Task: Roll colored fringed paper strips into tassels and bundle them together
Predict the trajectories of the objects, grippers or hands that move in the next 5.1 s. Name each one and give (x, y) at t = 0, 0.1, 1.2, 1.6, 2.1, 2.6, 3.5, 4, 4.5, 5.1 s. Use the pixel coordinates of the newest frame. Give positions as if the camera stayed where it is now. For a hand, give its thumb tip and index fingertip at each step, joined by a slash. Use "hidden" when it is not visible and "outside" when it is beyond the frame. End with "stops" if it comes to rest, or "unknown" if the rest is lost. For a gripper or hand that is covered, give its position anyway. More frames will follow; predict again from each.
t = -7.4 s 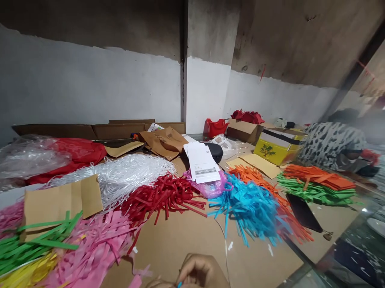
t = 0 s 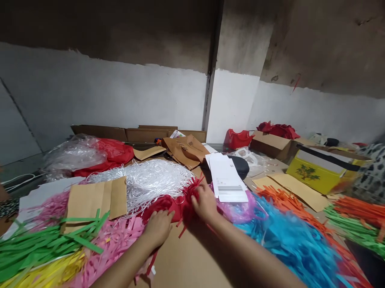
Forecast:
red fringed paper strip: (171, 208) (174, 207) (180, 205) (177, 204) (179, 203) (158, 167) outside outside outside outside
right hand: (189, 196)/(190, 193) (183, 215)/(184, 211) (188, 208)/(185, 201) (184, 208)/(187, 211) (180, 212)/(181, 209) (178, 222)/(184, 209) outside/(192, 273) outside outside (215, 285)/(216, 277)

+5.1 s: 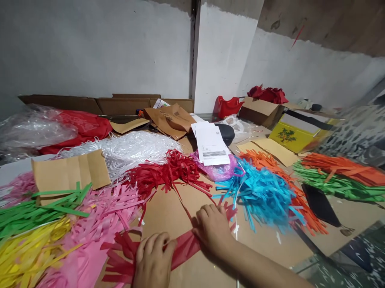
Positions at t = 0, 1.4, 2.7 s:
red fringed paper strip: (182, 248) (180, 243) (179, 238)
left hand: (163, 249)/(172, 245) (164, 245)/(165, 249) (163, 243)/(164, 251)
right hand: (194, 227)/(196, 222) (190, 228)/(194, 230) (192, 226)/(195, 226)

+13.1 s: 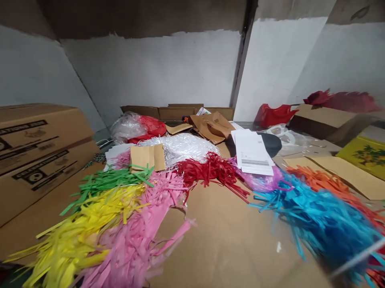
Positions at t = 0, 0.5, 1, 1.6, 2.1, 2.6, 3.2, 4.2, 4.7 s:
pink fringed paper strip: (146, 228) (146, 228) (148, 216) (152, 184) (211, 183) (226, 204) (222, 212) (222, 212) (227, 209)

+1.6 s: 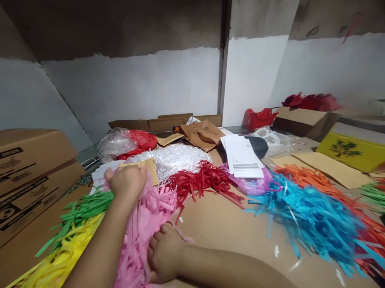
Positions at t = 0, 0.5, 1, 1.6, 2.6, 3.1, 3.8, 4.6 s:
pink fringed paper strip: (143, 206) (205, 198) (222, 218) (219, 227) (220, 226) (224, 223) (220, 223) (222, 218)
left hand: (143, 170)/(140, 177) (208, 203)/(210, 202) (207, 233)/(215, 227) (209, 231)/(213, 236) (209, 221)/(211, 221) (214, 231)/(218, 230) (210, 217)/(209, 224) (213, 219)/(217, 221)
right hand: (144, 284)/(152, 252) (200, 251)/(194, 218) (260, 196)/(247, 192) (235, 237)/(231, 234) (230, 221)/(231, 222) (235, 224)/(231, 219) (229, 217)/(231, 220) (225, 219)/(224, 213)

